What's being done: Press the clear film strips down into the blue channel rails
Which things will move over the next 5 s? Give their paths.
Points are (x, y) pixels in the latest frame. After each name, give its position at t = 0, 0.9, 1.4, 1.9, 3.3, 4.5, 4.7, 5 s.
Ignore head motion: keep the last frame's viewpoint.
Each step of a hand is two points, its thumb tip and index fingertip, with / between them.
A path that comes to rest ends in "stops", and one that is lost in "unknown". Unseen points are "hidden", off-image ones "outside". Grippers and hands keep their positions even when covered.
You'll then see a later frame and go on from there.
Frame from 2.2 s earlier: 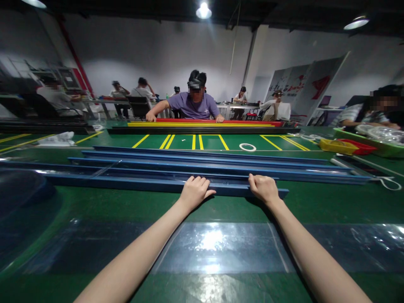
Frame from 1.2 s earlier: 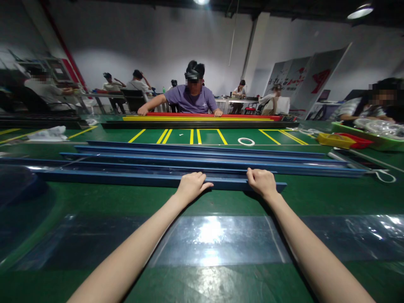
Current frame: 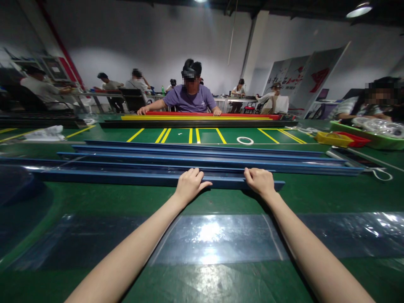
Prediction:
long blue channel rail: (139, 175) (138, 174) (152, 176) (154, 177) (153, 176) (159, 179) stops
right hand: (245, 170)/(248, 178) (232, 170)/(236, 178) (253, 169)/(255, 178) (256, 170)/(259, 179) (252, 173)/(254, 180) (220, 173)/(222, 172) (217, 175)/(219, 172) (218, 175)/(221, 175)

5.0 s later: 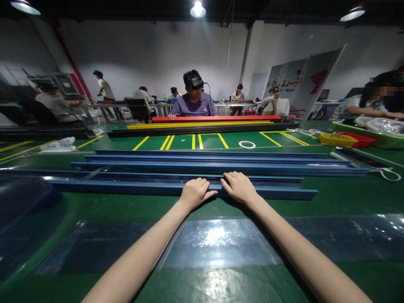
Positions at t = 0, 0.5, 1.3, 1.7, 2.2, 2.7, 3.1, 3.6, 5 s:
long blue channel rail: (164, 184) (175, 183) (182, 184) (181, 184) (181, 184) (182, 183) (188, 183) (194, 184) (209, 184)
left hand: (218, 192)/(207, 190) (216, 188)/(208, 181) (215, 190)/(205, 187) (216, 189)/(205, 188) (216, 189)/(205, 187) (216, 189)/(210, 182) stops
right hand: (222, 180)/(224, 179) (238, 177)/(238, 177) (247, 177)/(244, 173) (247, 177)/(244, 173) (247, 177)/(244, 174) (250, 177)/(246, 174) (259, 177)/(255, 174) (260, 177)/(256, 175) (234, 175)/(233, 176)

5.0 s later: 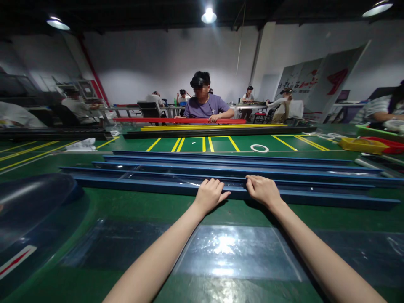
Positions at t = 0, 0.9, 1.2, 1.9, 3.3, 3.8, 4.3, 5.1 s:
long blue channel rail: (221, 188) (232, 190) stops
right hand: (248, 180)/(246, 181) (270, 181)/(266, 181) stops

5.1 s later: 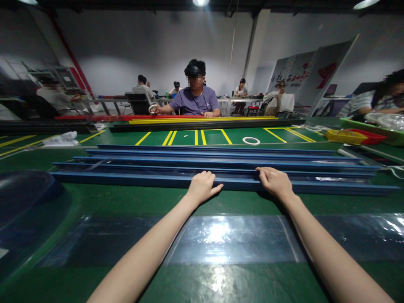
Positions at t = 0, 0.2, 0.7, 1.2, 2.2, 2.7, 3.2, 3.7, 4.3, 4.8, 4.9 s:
long blue channel rail: (221, 180) (221, 180) (221, 180) (221, 180) (222, 180) (224, 179) (224, 180) (233, 181) stops
left hand: (221, 185)/(212, 183) (222, 185)/(212, 183) (222, 185)/(212, 183) (222, 185)/(211, 183) (221, 183)/(212, 183) (211, 175)/(207, 181) (210, 174)/(207, 180) (213, 176)/(209, 180) (222, 185)/(213, 185) stops
right hand: (260, 172)/(256, 171) (260, 172)/(256, 171) (260, 172)/(255, 171) (260, 172)/(255, 171) (258, 170)/(256, 173) (232, 169)/(229, 170) (224, 168)/(225, 174) (244, 170)/(244, 176) (250, 171)/(249, 175) stops

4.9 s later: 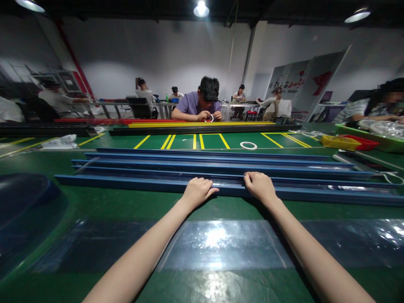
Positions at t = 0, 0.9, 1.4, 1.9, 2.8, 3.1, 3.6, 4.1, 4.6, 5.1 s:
long blue channel rail: (230, 187) (230, 186) (230, 186) (230, 187) (230, 187) (229, 186) (229, 187) (229, 187) (229, 187) (247, 187)
right hand: (246, 175)/(246, 181) (246, 175)/(246, 181) (246, 175)/(245, 180) (246, 175)/(245, 180) (246, 175)/(245, 181) (246, 175)/(245, 181) (246, 175)/(245, 180) (246, 175)/(245, 180) (246, 175)/(247, 182) (265, 177)/(262, 179)

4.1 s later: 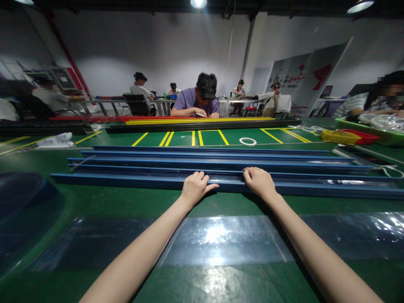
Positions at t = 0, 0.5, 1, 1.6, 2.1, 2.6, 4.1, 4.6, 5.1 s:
long blue channel rail: (229, 183) (229, 183) (246, 183) (246, 183) (246, 182) (245, 182) (265, 184) stops
right hand: (246, 171)/(244, 176) (246, 171)/(246, 178) (265, 172)/(262, 175) (250, 168)/(253, 176) (236, 172)/(235, 174) (236, 172)/(235, 173) (259, 174)/(255, 173) stops

